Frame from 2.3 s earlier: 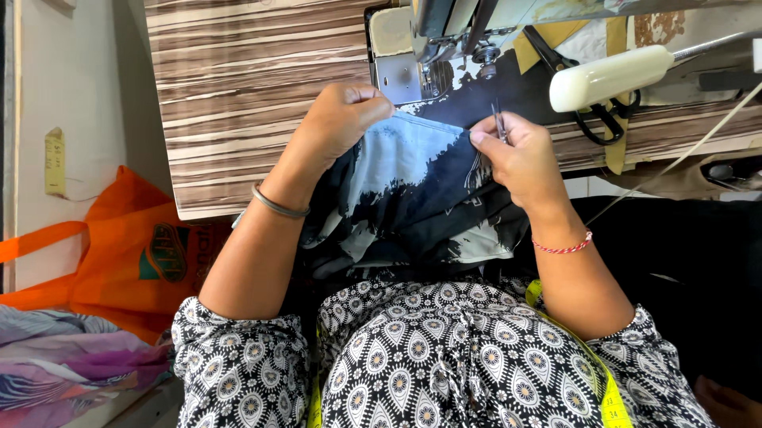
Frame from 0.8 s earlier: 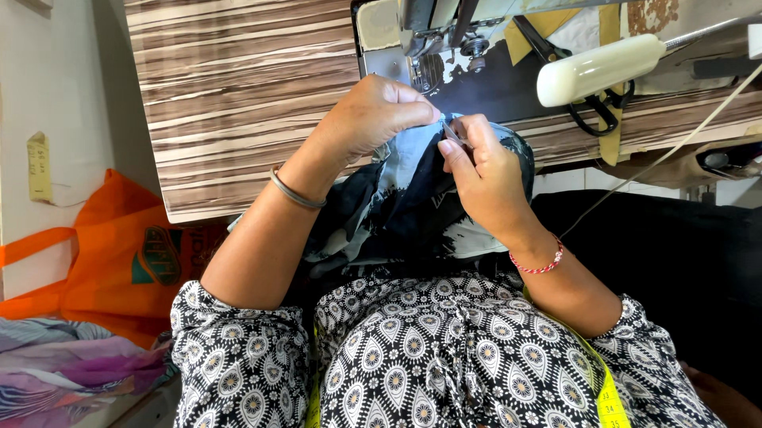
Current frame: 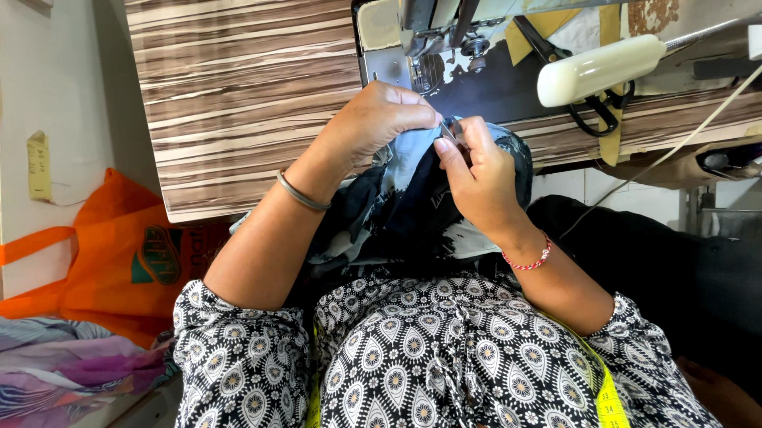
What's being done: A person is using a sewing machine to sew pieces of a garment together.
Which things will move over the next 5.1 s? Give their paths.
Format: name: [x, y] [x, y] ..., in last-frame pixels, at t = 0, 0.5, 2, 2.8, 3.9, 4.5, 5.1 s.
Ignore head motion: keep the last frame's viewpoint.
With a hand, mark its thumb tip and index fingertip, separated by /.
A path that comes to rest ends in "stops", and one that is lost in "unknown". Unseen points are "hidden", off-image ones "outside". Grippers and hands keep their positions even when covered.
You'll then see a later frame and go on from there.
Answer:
dark shirt with pale blue splash print: [419, 199] [414, 203] [418, 209] [424, 210] [426, 224] stops
small metal thread snips: [451, 136] [456, 129] [491, 136] [506, 136] [473, 147] [492, 113] [469, 121]
left hand: [435, 121]/[428, 131] [440, 122]/[435, 129] [438, 132]/[436, 144] [420, 130]/[428, 131] [424, 159]/[422, 158] [428, 174]/[422, 172] [430, 179]/[428, 171]
right hand: [443, 141]/[449, 146] [453, 135]/[448, 146] [489, 108]/[489, 112] [470, 131]/[469, 124] [433, 157]/[432, 147] [459, 128]/[458, 135] [442, 145]/[446, 152]

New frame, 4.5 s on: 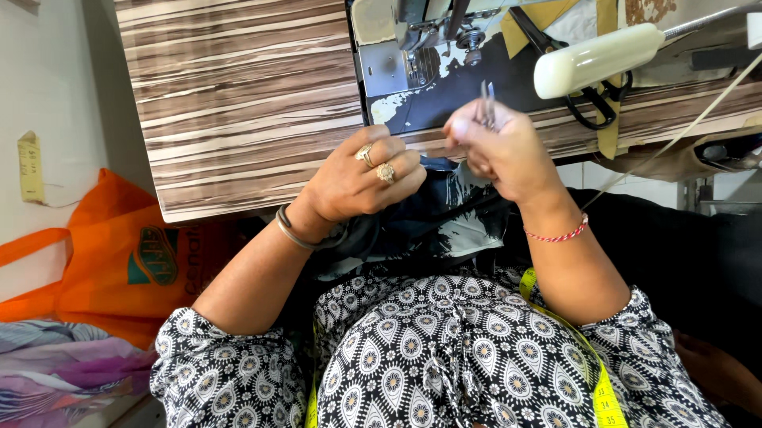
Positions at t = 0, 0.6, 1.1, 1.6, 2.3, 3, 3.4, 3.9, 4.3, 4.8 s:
small metal thread snips: [488, 109] [465, 118] [484, 103] [456, 141] [466, 131] [479, 123] [454, 161] [441, 169] [439, 170] [472, 133]
left hand: [425, 173]/[418, 171] [427, 178]/[424, 170] [426, 172]/[428, 168] [423, 174]/[423, 168] [424, 172]/[422, 171] [435, 163]/[440, 162] [414, 133]/[424, 135] [418, 136]/[423, 136] [416, 137]/[424, 136] [434, 114]/[438, 123]
right hand: [455, 125]/[454, 133] [438, 143]/[442, 150] [456, 121]/[452, 134] [432, 160]/[435, 162] [442, 147]/[441, 149] [455, 139]/[451, 151] [449, 128]/[426, 169] [423, 164]/[418, 180] [419, 161]/[415, 178] [453, 150]/[436, 141]

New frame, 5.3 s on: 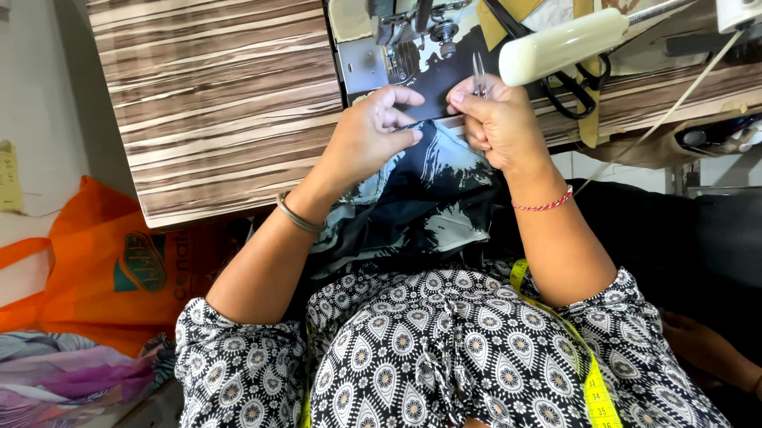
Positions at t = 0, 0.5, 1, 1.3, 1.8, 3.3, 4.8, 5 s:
small metal thread snips: [480, 80] [474, 71] [465, 71] [456, 104] [438, 120] [483, 108] [432, 126] [478, 137]
left hand: [420, 134]/[421, 103] [436, 134]/[432, 132] [441, 131]/[434, 142] [416, 100]/[420, 108] [408, 89]/[417, 93] [396, 118]/[399, 128] [405, 114]/[418, 116] [403, 114]/[414, 118]
right hand: [451, 95]/[456, 97] [444, 84]/[446, 91] [431, 91]/[435, 95] [451, 80]/[426, 103] [425, 114]/[424, 132] [463, 125]/[466, 133] [432, 129]/[432, 129] [458, 120]/[459, 107]

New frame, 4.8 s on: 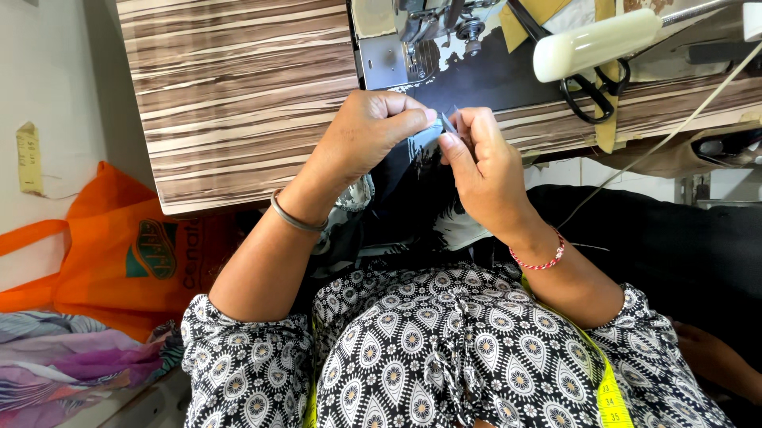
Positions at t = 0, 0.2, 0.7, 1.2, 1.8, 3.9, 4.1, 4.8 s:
dark shirt with pale blue splash print: [411, 202] [413, 201] [413, 210] [415, 198] [401, 188] [300, 117] [292, 127] [284, 132]
small metal thread snips: [451, 128] [498, 141] [469, 161] [509, 128] [547, 96] [494, 97] stops
left hand: [424, 116]/[436, 118] [422, 115]/[433, 120] [431, 123]/[438, 126] [427, 133]/[424, 140] [313, 131]/[320, 121] unknown
right hand: [450, 132]/[450, 132] [478, 123]/[479, 110] [444, 130]/[446, 142] [530, 80]/[533, 68] [510, 108]/[514, 103] [472, 108]/[479, 102] [479, 104]/[482, 98] [507, 112]/[507, 109]

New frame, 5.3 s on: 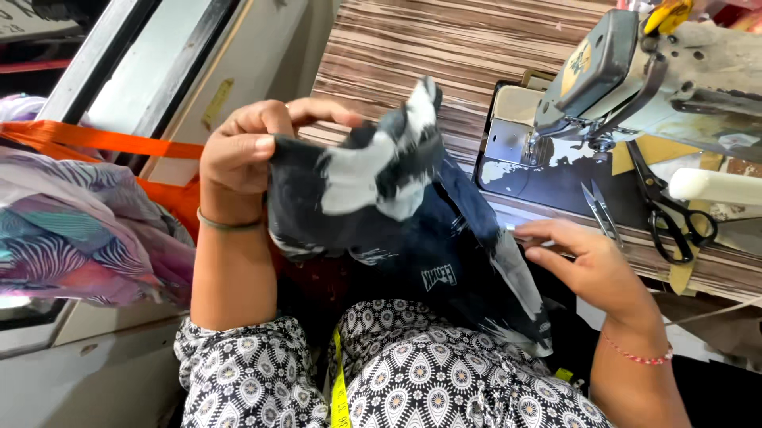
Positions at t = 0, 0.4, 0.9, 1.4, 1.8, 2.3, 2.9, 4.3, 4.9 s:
dark shirt with pale blue splash print: [411, 220] [453, 286] [465, 267] [485, 260] [493, 265] [492, 270] [485, 274] [519, 261] [528, 270]
left hand: [274, 140]/[284, 161] [478, 276]/[480, 275] [468, 254]/[476, 234] [512, 221]/[526, 174] [528, 230]/[546, 189] [544, 235]/[550, 224] [546, 221]/[548, 226] [491, 212]/[488, 221] [428, 202]/[434, 206]
right hand: [530, 253]/[518, 236] [491, 236]/[461, 140] [543, 229]/[546, 213] [585, 264]/[573, 225] [577, 213]/[573, 199] [577, 221]/[572, 213] [575, 224]/[573, 222] [688, 220]/[690, 222] [754, 239]/[757, 242]

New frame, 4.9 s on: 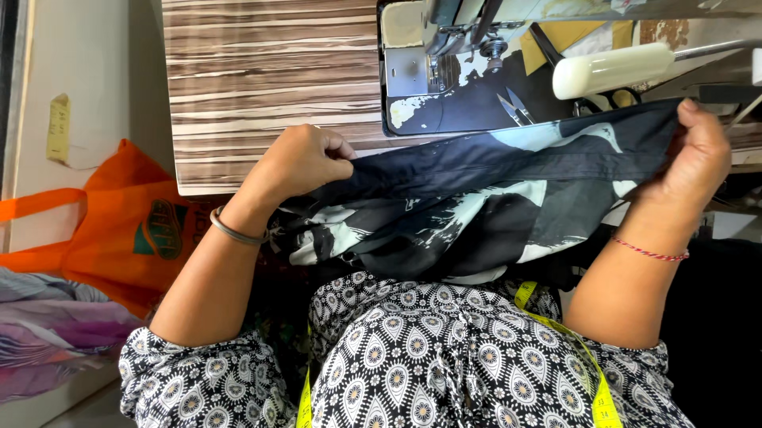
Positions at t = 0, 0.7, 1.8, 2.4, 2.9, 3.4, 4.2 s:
dark shirt with pale blue splash print: [464, 208] [461, 197] [469, 214] [456, 216] [453, 213] [443, 202] [436, 194]
left hand: [341, 170]/[351, 171] [318, 118]/[300, 88] [424, 123]/[431, 95] [418, 107]/[419, 71] [424, 111]/[405, 61] [371, 77]/[349, 38] [339, 67]/[339, 39]
right hand: [681, 105]/[685, 107] [686, 105]/[672, 103] [615, 135]/[632, 113] [466, 153]/[462, 160] [463, 147]/[460, 156] [504, 153]/[499, 153] [539, 157]/[528, 148]

